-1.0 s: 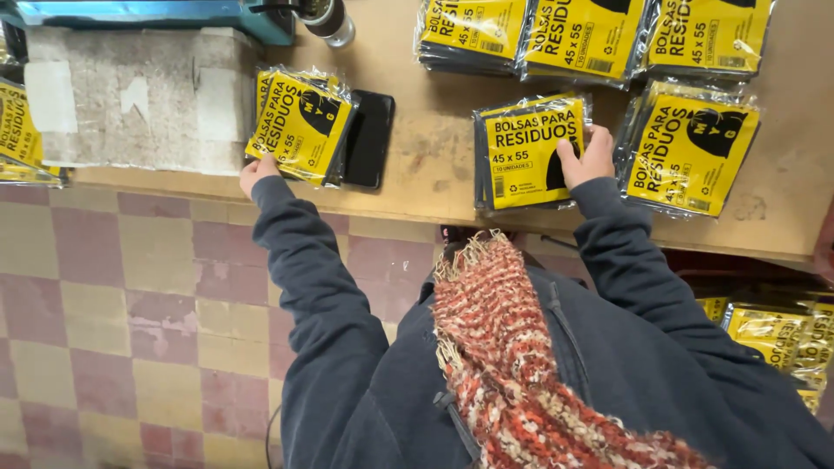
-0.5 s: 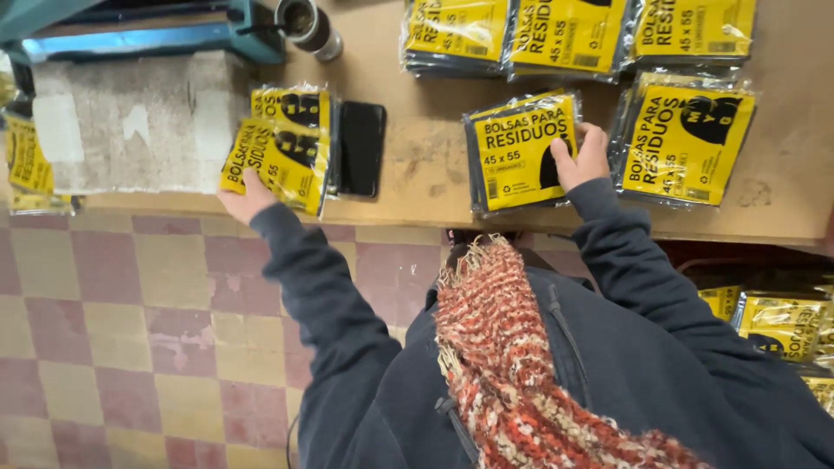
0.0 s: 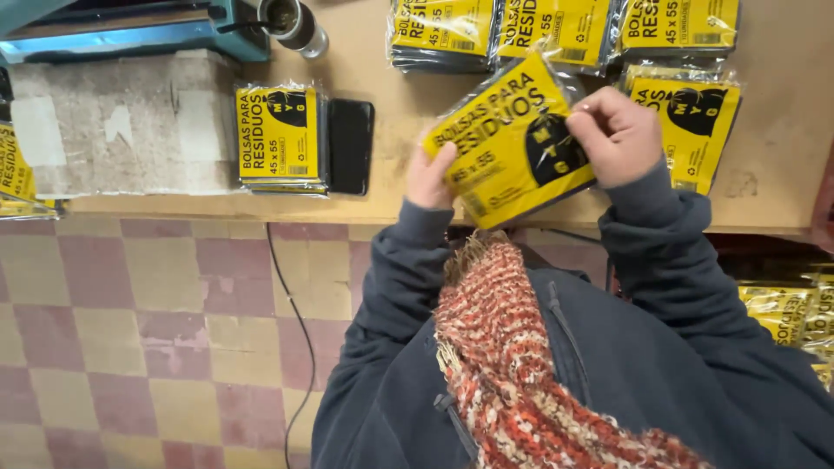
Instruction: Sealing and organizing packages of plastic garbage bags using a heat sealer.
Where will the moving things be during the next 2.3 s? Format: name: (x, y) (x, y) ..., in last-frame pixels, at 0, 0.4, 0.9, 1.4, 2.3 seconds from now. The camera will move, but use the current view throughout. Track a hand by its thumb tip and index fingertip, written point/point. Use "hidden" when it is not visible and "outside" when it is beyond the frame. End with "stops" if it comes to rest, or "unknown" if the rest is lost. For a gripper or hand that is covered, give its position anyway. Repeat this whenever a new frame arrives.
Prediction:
yellow garbage bag package: (511, 141) (512, 139) (556, 142) (551, 161) outside
stack of yellow garbage bag packages: (512, 144) (509, 145) (550, 148) (541, 162) outside
left hand: (453, 147)/(450, 118) (484, 167)/(457, 144) (561, 118)/(528, 89) (542, 151)/(529, 141) outside
right hand: (574, 116)/(577, 117) (564, 128)/(575, 119) (554, 200)/(550, 205) (555, 180)/(547, 176) outside

